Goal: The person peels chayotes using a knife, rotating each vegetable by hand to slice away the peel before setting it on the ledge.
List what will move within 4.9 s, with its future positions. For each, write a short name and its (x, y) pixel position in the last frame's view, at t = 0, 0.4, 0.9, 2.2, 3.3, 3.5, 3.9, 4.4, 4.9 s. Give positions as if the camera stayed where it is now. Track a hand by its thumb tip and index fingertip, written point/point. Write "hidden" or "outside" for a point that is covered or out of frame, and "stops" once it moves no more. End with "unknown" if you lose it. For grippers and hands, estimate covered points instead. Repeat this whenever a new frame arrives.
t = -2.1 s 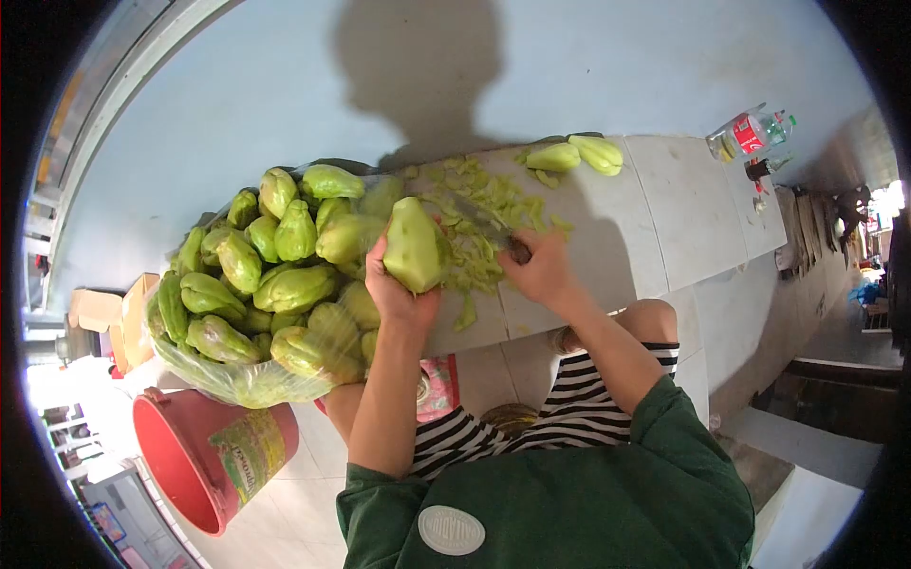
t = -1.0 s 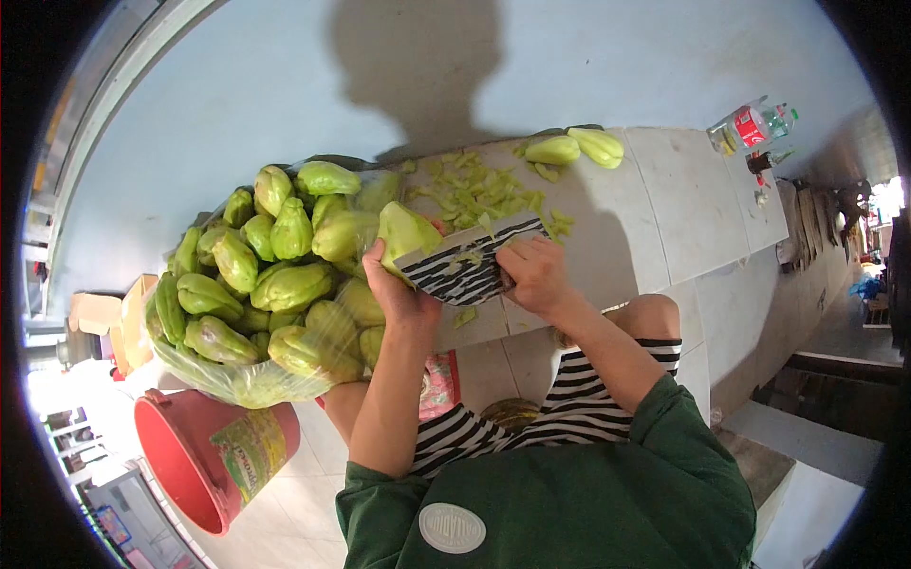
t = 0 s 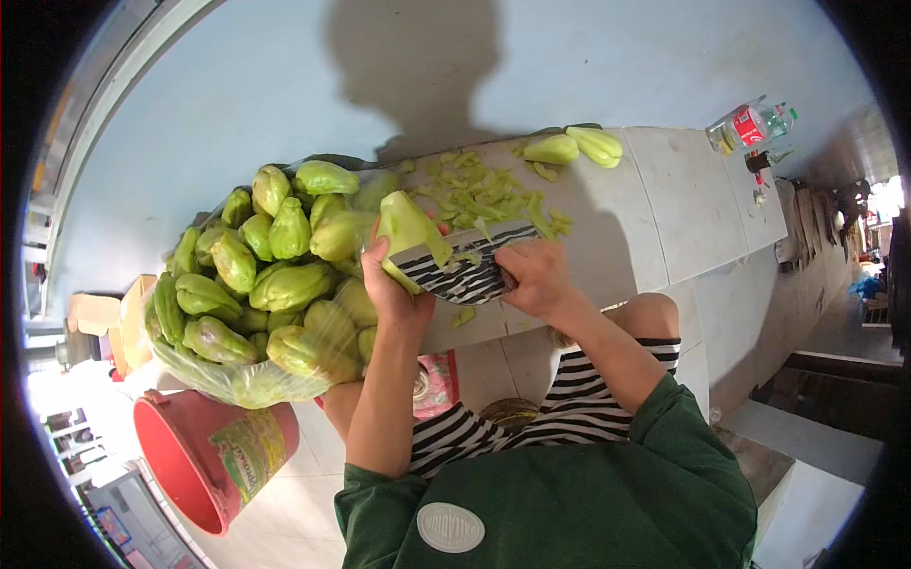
partly peeled chayote: (407, 233) (419, 233) (422, 253) (427, 240) (422, 236) (426, 235) (432, 232) (452, 262) (450, 267)
steel cleaver knife: (460, 266) (460, 265) (471, 245) (459, 285) (464, 277) (467, 279) (468, 278) (481, 219) (483, 236)
left hand: (382, 240)/(406, 206) (393, 245)/(401, 210) (399, 247)/(409, 210) (399, 233)/(438, 225) (402, 240)/(411, 209) (408, 240)/(414, 209) (416, 242)/(420, 207) (441, 254)/(439, 213) (436, 247)/(425, 211)
right hand: (501, 279)/(509, 268) (498, 281)/(505, 267) (500, 265)/(509, 254) (498, 288)/(506, 283) (496, 291)/(512, 276) (502, 285)/(520, 273) (502, 285)/(521, 271) (508, 247)/(526, 237) (512, 254)/(522, 244)

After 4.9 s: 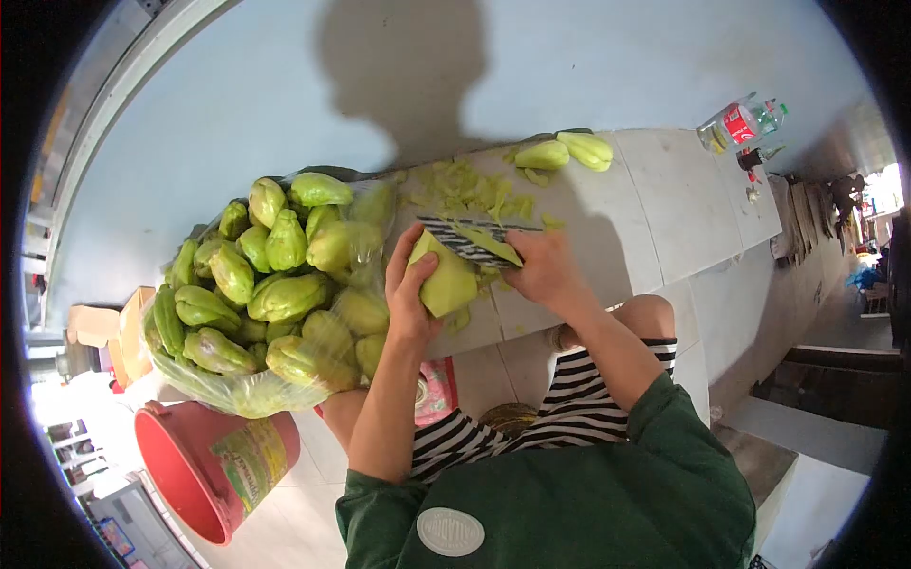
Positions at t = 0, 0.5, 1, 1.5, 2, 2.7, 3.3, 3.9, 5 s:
partly peeled chayote: (443, 275) (411, 247) (411, 255) (417, 251) (413, 251) (397, 260) (416, 266) (424, 259) (406, 250)
steel cleaver knife: (475, 243) (453, 290) (461, 266) (448, 300) (447, 302) (461, 271) (463, 265) (463, 274) (459, 295)
left hand: (428, 256)/(418, 221) (382, 241)/(415, 225) (383, 244)/(414, 231) (390, 244)/(429, 233) (385, 243)/(426, 234) (366, 247)/(395, 227) (391, 254)/(407, 223) (401, 262)/(415, 225) (360, 239)/(420, 224)
right hand: (504, 260)/(514, 250) (484, 297)/(492, 283) (489, 285)/(502, 276) (485, 305)/(495, 296) (485, 309)/(496, 300) (492, 293)/(503, 276) (496, 290)/(507, 274) (499, 291)/(505, 273) (489, 299)/(501, 286)

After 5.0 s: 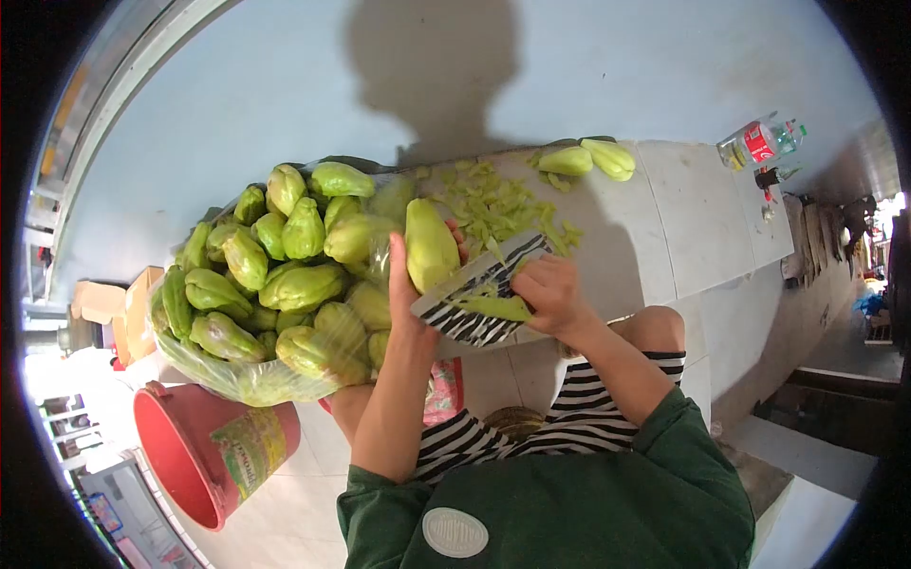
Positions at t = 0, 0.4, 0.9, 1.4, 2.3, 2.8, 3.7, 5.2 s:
partly peeled chayote: (430, 248) (432, 254) (423, 249) (415, 249) (425, 245) (423, 253) (441, 262) (420, 259)
steel cleaver knife: (480, 296) (465, 307) (469, 286) (476, 273) (469, 292) (481, 268) (493, 235) (470, 286)
left hand: (383, 234)/(445, 222) (401, 235)/(448, 236) (392, 237)/(430, 228) (385, 239)/(416, 229) (396, 240)/(432, 229) (388, 239)/(418, 227) (424, 254)/(442, 224) (394, 243)/(440, 241)
right hand: (510, 303)/(523, 290) (506, 309)/(512, 305) (510, 288)/(514, 286) (510, 278)/(518, 276) (501, 308)/(508, 291) (504, 289)/(513, 276) (514, 276)/(522, 261) (498, 301)/(504, 291)

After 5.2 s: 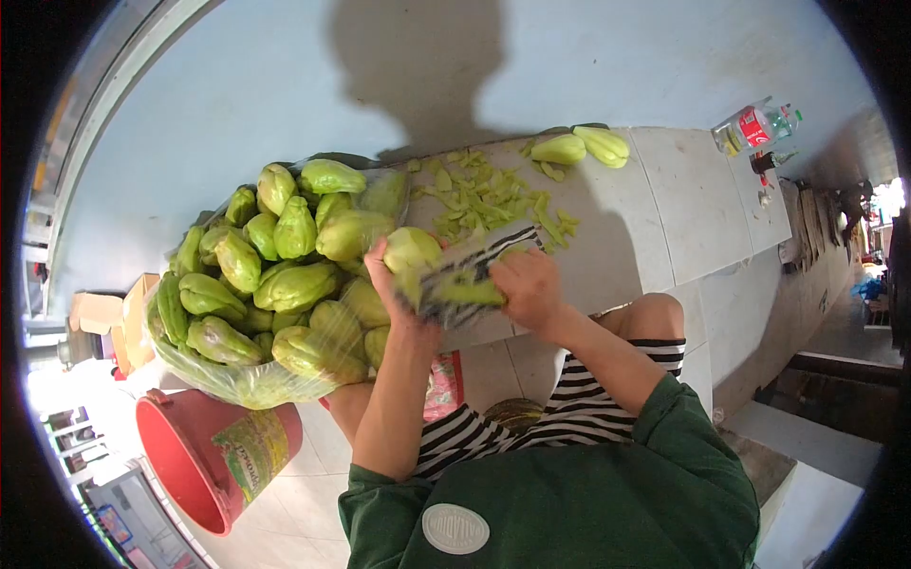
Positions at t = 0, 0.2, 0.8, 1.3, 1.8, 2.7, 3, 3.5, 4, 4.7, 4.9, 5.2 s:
partly peeled chayote: (411, 253) (405, 258) (420, 246) (419, 245) (420, 250) (428, 257) (433, 263) (429, 260) (418, 255) (408, 254) (415, 255) (405, 254)
steel cleaver knife: (464, 279) (470, 263) (461, 284) (463, 285) (469, 266) (473, 268) (481, 253) (486, 228) (462, 295) (468, 271) (458, 297) (471, 267)
left hand: (385, 238)/(431, 234) (376, 242)/(407, 230) (393, 237)/(415, 225) (387, 237)/(411, 217) (387, 239)/(418, 217) (412, 257)/(429, 212) (414, 259)/(436, 208) (394, 254)/(436, 206) (388, 240)/(428, 230) (374, 239)/(414, 225) (382, 240)/(427, 232) (370, 242)/(408, 226)
right hand: (493, 293)/(499, 283) (502, 271)/(510, 259) (495, 300)/(508, 281) (495, 300)/(510, 282) (499, 294)/(512, 276) (504, 292)/(517, 273) (508, 278)/(520, 259) (504, 260)/(508, 249) (502, 297)/(509, 287) (505, 275)/(514, 268) (498, 300)/(502, 293) (507, 277)/(515, 266)

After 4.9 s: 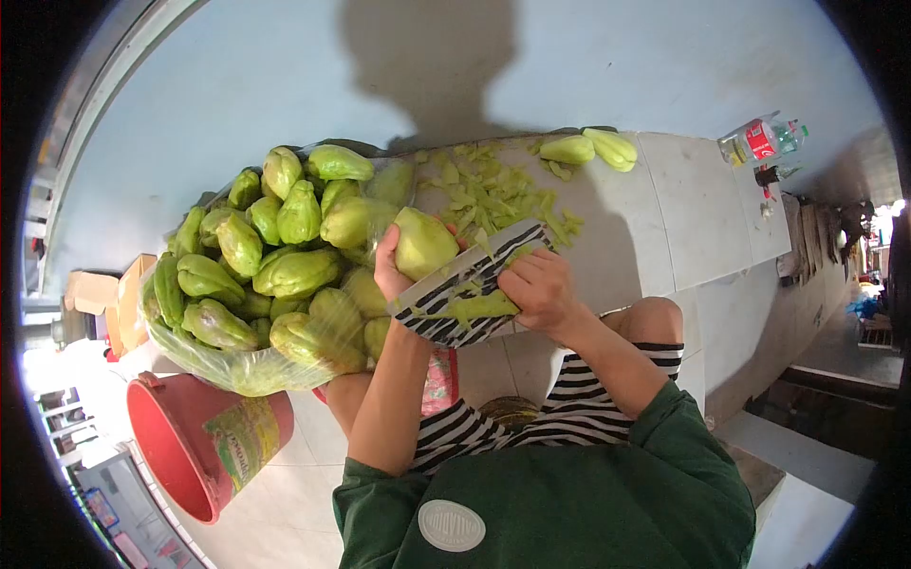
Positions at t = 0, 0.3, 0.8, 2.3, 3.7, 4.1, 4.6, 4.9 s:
partly peeled chayote: (424, 245) (413, 244) (416, 241) (434, 230) (455, 267) (427, 241) (431, 240) (435, 241)
steel cleaver knife: (464, 290) (479, 260) (477, 260) (471, 276) (485, 245) (496, 213) (464, 293) (463, 290)
left hand: (391, 228)/(437, 222) (379, 229)/(418, 216) (386, 226)/(422, 212) (417, 234)/(423, 198) (437, 252)/(445, 197) (394, 223)/(425, 194) (397, 221)/(446, 210) (402, 224)/(454, 214)
right hand: (504, 294)/(510, 288) (514, 272)/(523, 262) (512, 277)/(522, 260) (503, 295)/(520, 277) (518, 272)/(525, 252) (513, 256)/(525, 255) (502, 294)/(509, 290) (506, 294)/(511, 287)

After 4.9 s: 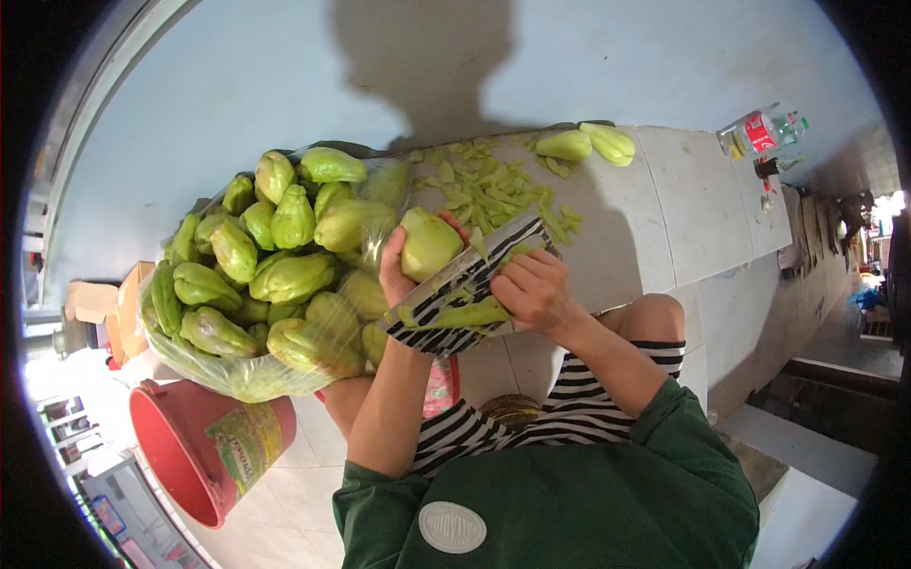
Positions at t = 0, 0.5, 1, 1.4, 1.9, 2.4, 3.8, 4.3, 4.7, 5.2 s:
partly peeled chayote: (428, 245) (422, 242) (414, 236) (421, 237) (427, 242) (417, 244) (438, 271) (407, 247) (425, 245) (424, 240)
steel cleaver knife: (458, 293) (457, 294) (471, 265) (472, 264) (463, 298) (470, 263) (495, 220) (480, 250) (462, 284) (463, 279)
left hand: (394, 228)/(447, 216) (389, 232)/(443, 216) (397, 236)/(421, 211) (406, 240)/(418, 203) (403, 235)/(419, 198) (396, 238)/(409, 199) (406, 255)/(438, 207) (372, 231)/(410, 210) (398, 235)/(440, 222) (399, 237)/(435, 218)
right hand: (502, 296)/(507, 289) (502, 297)/(508, 288) (509, 282)/(523, 272) (508, 283)/(521, 269) (507, 304)/(515, 290) (504, 287)/(515, 268) (510, 256)/(523, 244) (509, 266)/(526, 258) (500, 291)/(505, 283) (498, 301)/(507, 278)

